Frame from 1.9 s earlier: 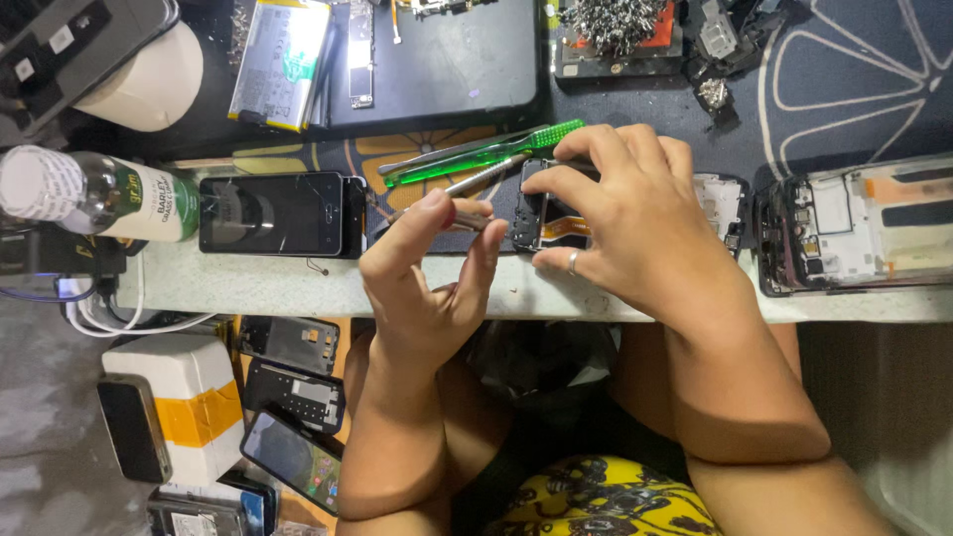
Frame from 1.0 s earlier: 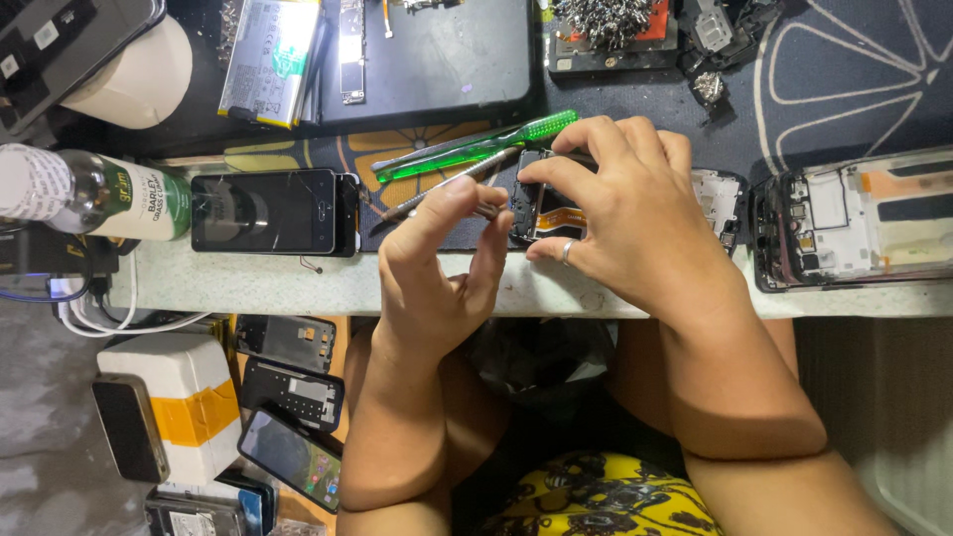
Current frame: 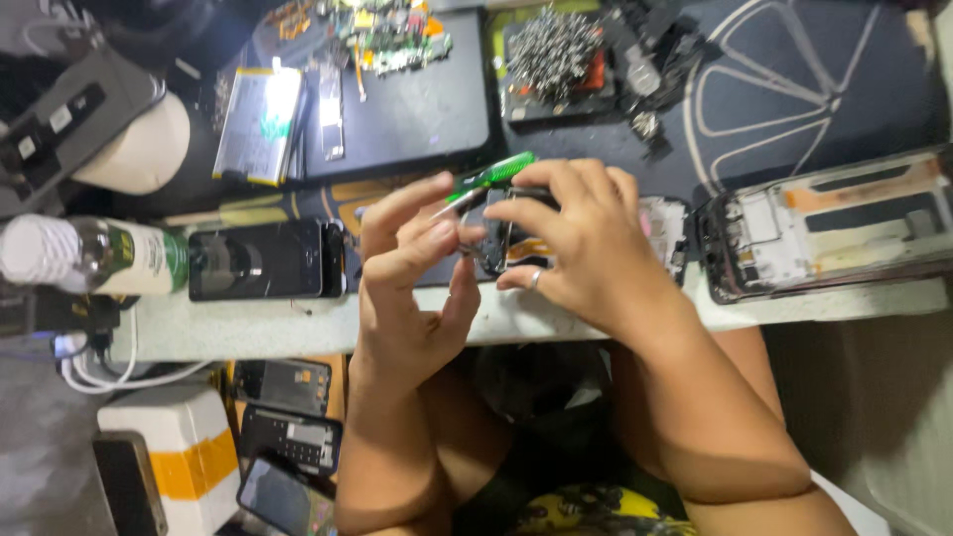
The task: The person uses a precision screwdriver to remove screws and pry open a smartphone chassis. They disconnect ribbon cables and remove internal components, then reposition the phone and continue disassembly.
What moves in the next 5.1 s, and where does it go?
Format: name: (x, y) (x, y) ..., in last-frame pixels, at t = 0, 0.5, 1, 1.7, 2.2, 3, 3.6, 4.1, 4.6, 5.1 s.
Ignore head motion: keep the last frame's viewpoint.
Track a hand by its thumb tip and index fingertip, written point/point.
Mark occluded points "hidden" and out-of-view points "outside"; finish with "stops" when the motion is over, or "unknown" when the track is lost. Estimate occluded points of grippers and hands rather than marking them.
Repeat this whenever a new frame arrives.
precision screwdriver with red cap: (465, 247) (463, 243) (459, 246) (422, 237) (422, 235) (440, 251) (472, 258) (467, 259) (468, 262) (460, 258)
black plastic speaker cover: (494, 240) (495, 222) (493, 226) (488, 223) stops
left hand: (477, 254)/(439, 228) (479, 241)/(442, 215) (479, 240)/(432, 213) (458, 240)/(375, 230) (450, 234)/(364, 222) (467, 245)/(407, 229) (501, 261)/(445, 245) (492, 261)/(435, 237) (480, 259)/(438, 240) (483, 256)/(433, 233)
right hand: (502, 287)/(494, 211) (506, 254)/(490, 226) (520, 249)/(494, 229) (505, 255)/(490, 232) (485, 255)/(497, 237) (521, 244)/(493, 230) (522, 242)/(495, 231) (522, 241)/(495, 229) (522, 241)/(498, 229) (505, 245)/(496, 231)

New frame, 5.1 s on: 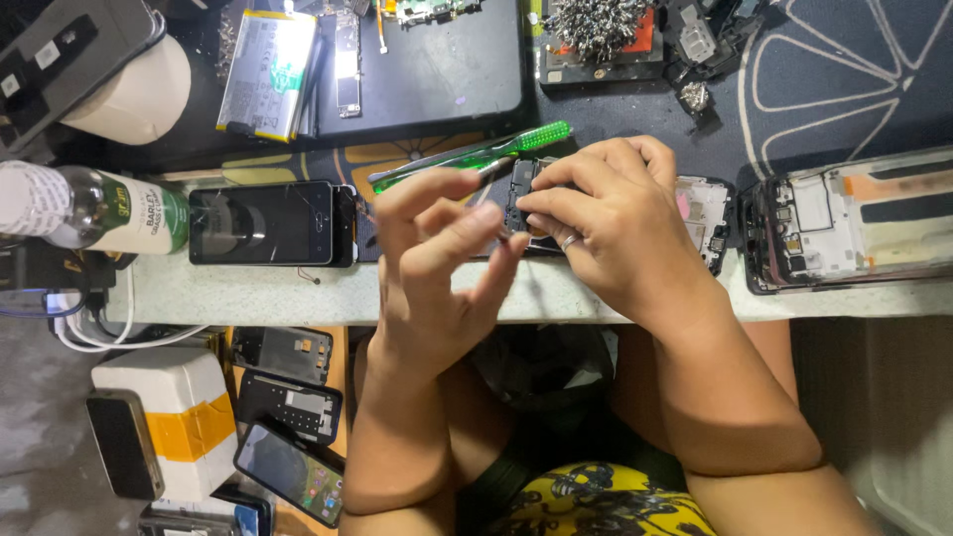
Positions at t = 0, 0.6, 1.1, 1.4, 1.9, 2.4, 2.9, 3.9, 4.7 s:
precision screwdriver with red cap: (502, 234) (479, 224) (454, 218) (464, 217) (466, 214) (409, 226) (405, 244) (423, 236) (423, 236)
open smartphone chassis: (618, 214) (618, 217) (618, 217) (617, 216) (618, 216) (611, 214) (609, 230) (610, 249) (593, 254)
metal craft knife: (456, 187) (456, 187) (456, 187) (456, 187) (456, 187) (456, 187) (456, 187) (433, 190) (443, 282)
orange ribbon cable: hidden hidden hidden hidden hidden (548, 231) (574, 235) (576, 242) (565, 244)
left hand: (523, 233)/(482, 204) (507, 228)/(441, 195) (489, 221)/(393, 208) (498, 220)/(407, 203) (504, 220)/(406, 200) (420, 228)/(379, 226) (403, 252)/(393, 244) (399, 207)/(408, 189) (488, 265)/(458, 257)
right hand: (539, 223)/(531, 208) (554, 224)/(527, 204) (527, 233)/(540, 217) (519, 231)/(532, 209) (521, 227)/(523, 195) (547, 240)/(581, 160) (556, 274)/(551, 175) (549, 273)/(559, 173) (534, 275)/(549, 165)

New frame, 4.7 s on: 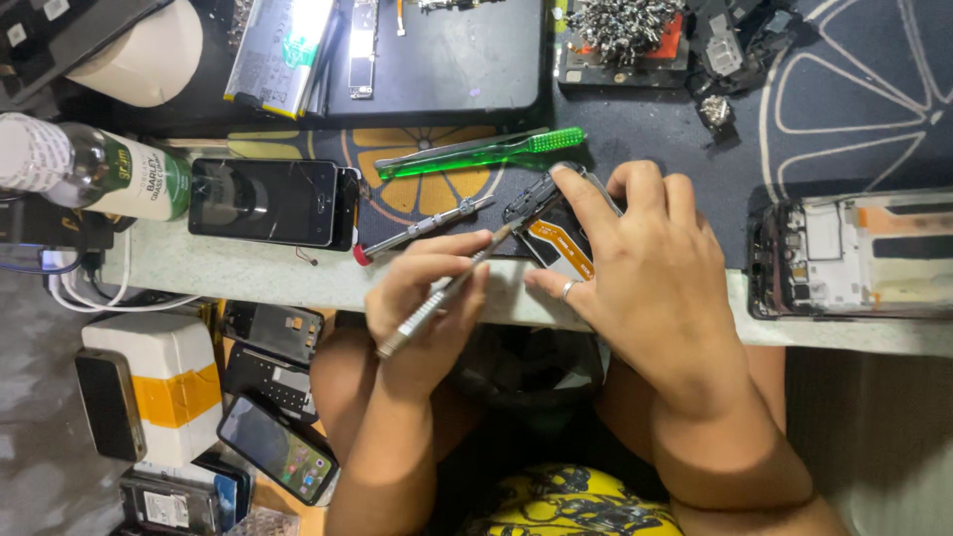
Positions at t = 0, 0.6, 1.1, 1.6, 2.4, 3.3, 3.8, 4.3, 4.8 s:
metal craft knife: (448, 290) (464, 307) (506, 314) (465, 316) (460, 322) (433, 317) (434, 322) (390, 311) (370, 280)
left hand: (490, 266)/(461, 255) (501, 277)/(472, 285) (520, 292)/(505, 312) (501, 277)/(489, 267) (494, 287)/(486, 281) (476, 276)/(459, 275) (482, 279)/(462, 275) (438, 245)/(414, 251) (431, 268)/(401, 258)

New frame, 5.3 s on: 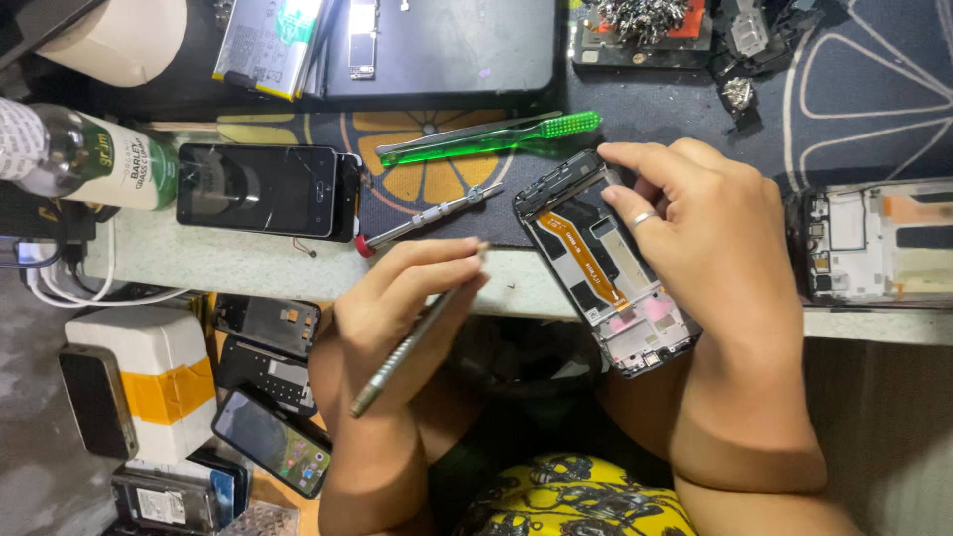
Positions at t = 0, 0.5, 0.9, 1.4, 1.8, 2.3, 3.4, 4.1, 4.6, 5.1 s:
metal craft knife: (420, 329) (521, 301) (527, 305) (516, 297) (524, 297) (530, 297) (536, 260) (567, 303) (564, 304) (559, 296)
orange ribbon cable: (582, 259) (585, 267) (584, 267) (582, 268) (582, 267) (581, 267) (582, 271) (600, 285) (600, 287) (595, 291)
left hand: (482, 269)/(467, 259) (546, 247)/(552, 226) (551, 248)/(554, 225) (549, 233)/(549, 224) (555, 234)/(552, 223) (551, 234)/(554, 221) (566, 221)/(551, 220) (582, 232)/(573, 225) (579, 233)/(569, 227) (572, 229)/(560, 232)
right hand: (610, 194)/(608, 152) (607, 194)/(605, 152) (607, 194)/(605, 152) (605, 196)/(603, 154) (606, 197)/(604, 156) (606, 194)/(605, 152) (604, 196)/(603, 153) (608, 192)/(591, 132) (596, 169)/(569, 150) (588, 165)/(560, 147)

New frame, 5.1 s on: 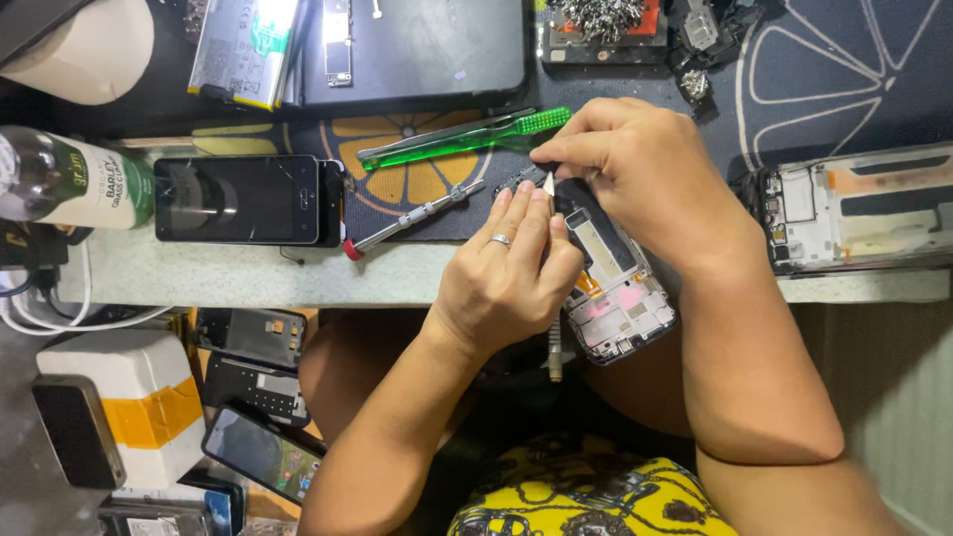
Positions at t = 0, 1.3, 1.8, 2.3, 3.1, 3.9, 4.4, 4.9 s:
open smartphone chassis: (584, 265) (585, 259) (585, 254) (589, 254) (583, 262) (586, 209) (601, 207) (601, 207)
metal craft knife: (554, 287) (514, 244) (565, 275) (560, 278) (474, 338) (556, 297) (529, 308) (497, 313)
black plastic speaker cover: (527, 177) (548, 172) (541, 173) (538, 174) (535, 147) (622, 173) (560, 265) outside
orange ribbon cable: (585, 280) (564, 257) (574, 271) (586, 281) (561, 258) (575, 219) stops
left hand: (561, 224)/(550, 228) (550, 209)/(539, 200) (558, 225)/(557, 219) (568, 220)/(557, 224) (512, 270)/(507, 261) (562, 264)/(559, 251) (566, 260)/(556, 237) (550, 261)/(536, 252)
right hand: (569, 165)/(542, 150) (586, 176)/(566, 145) (590, 168)/(568, 144) (582, 173)/(561, 146) (578, 145)/(568, 128) (669, 199)/(672, 180) (594, 281)/(584, 251) (804, 13)/outside

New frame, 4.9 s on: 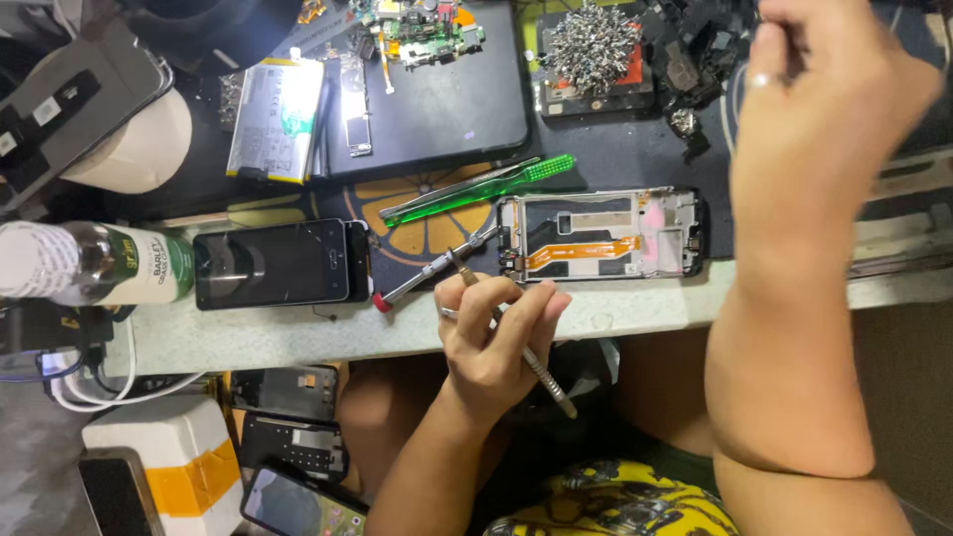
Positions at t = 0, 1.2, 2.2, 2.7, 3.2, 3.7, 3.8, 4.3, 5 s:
metal craft knife: (517, 342) (450, 224) (455, 217) stops
orange ribbon cable: (582, 250) (572, 257) (572, 261) (567, 255) (573, 251) (578, 249) (580, 252) (586, 252) (543, 245)
left hand: (561, 290)/(547, 282) (427, 246)/(438, 214) (475, 254)/(476, 236) (483, 250)/(487, 230) (465, 274)/(478, 253) (509, 294)/(514, 265) (538, 304)/(545, 268) (593, 272)/(562, 254) (555, 255)/(539, 247)
right hand: (762, 53)/(761, 20) (565, 297)/(546, 229) (557, 297)/(539, 230) (550, 297)/(539, 215) (665, 212)/(666, 189) (639, 252)/(627, 234) (646, 254)/(632, 242) (633, 257)/(624, 241) (560, 261)/(527, 229)

